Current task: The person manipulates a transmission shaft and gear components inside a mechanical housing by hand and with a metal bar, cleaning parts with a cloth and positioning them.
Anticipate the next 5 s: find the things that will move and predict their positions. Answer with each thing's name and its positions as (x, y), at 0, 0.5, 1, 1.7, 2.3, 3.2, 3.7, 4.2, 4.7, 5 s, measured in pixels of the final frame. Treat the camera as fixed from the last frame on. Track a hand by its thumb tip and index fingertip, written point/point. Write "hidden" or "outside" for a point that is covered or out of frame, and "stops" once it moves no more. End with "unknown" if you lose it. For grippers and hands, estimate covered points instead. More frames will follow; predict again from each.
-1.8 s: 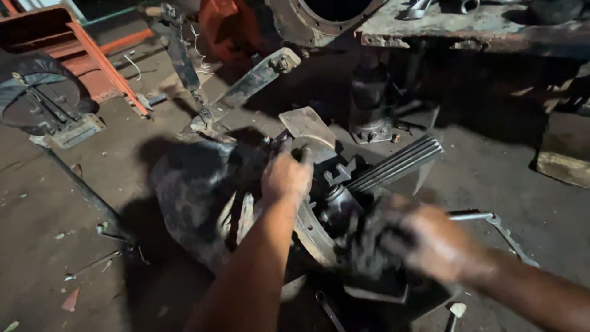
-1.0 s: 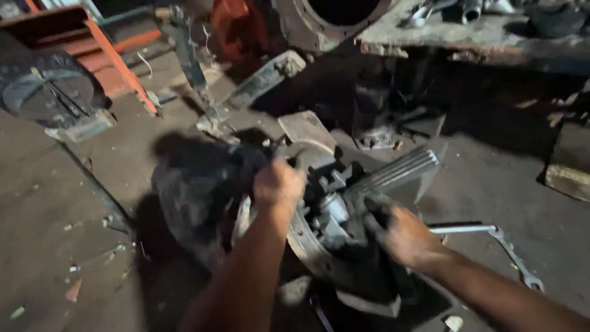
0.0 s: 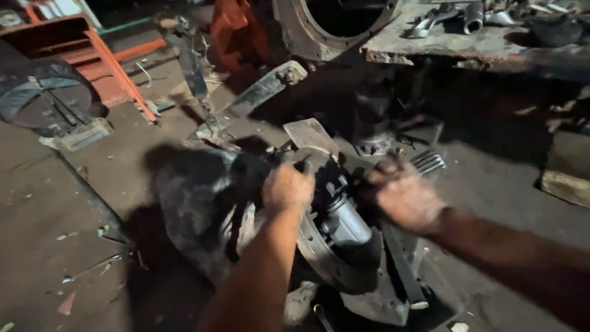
dark greasy cleaning rag: (371, 189) (374, 179) (339, 177) (339, 171) (329, 169) (328, 171) (334, 167) (328, 179) (346, 128) (331, 185)
left hand: (314, 161)/(296, 173) (310, 165)/(294, 170) (307, 162)/(292, 163) (308, 164)/(294, 165) (304, 158)/(292, 155) (304, 156)/(296, 166) (305, 156)/(295, 160) (304, 154)/(293, 163) (305, 152)/(293, 161) (304, 154)/(297, 172)
right hand: (389, 206)/(389, 199) (393, 187)/(399, 180) (353, 191)/(357, 188) (351, 175)/(359, 171) (345, 180)/(343, 172) (351, 190)/(351, 187) (347, 168)/(345, 163) (356, 191)/(345, 174) (358, 156)/(350, 151) (361, 192)/(358, 184)

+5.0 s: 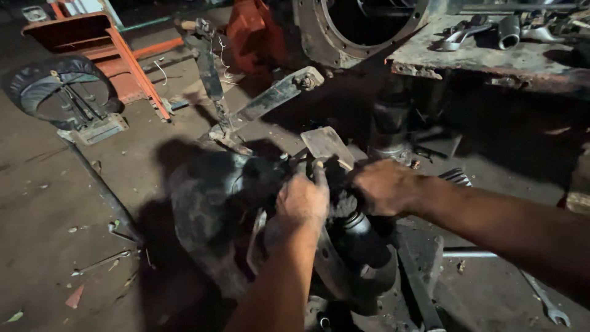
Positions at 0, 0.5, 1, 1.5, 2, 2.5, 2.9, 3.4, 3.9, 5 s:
dark greasy cleaning rag: (345, 194) (342, 189) (347, 189) (352, 182) (340, 182) (365, 151) (340, 142) (319, 149) (361, 171) (384, 289)
left hand: (319, 161)/(310, 178) (321, 161)/(308, 165) (319, 163)/(307, 165) (320, 162)/(306, 162) (319, 162)/(304, 163) (323, 164)/(309, 164) (319, 165)/(307, 162) (315, 175)/(298, 169) (316, 170)/(301, 163) (321, 175)/(308, 186)
right hand: (376, 203)/(373, 195) (364, 197)/(370, 187) (378, 198)/(375, 184) (356, 188)/(355, 168) (359, 190)/(364, 183) (382, 151)/(381, 139) (353, 144)/(348, 133) (349, 161)/(331, 142) (369, 175)/(357, 166) (396, 294)/(385, 270)

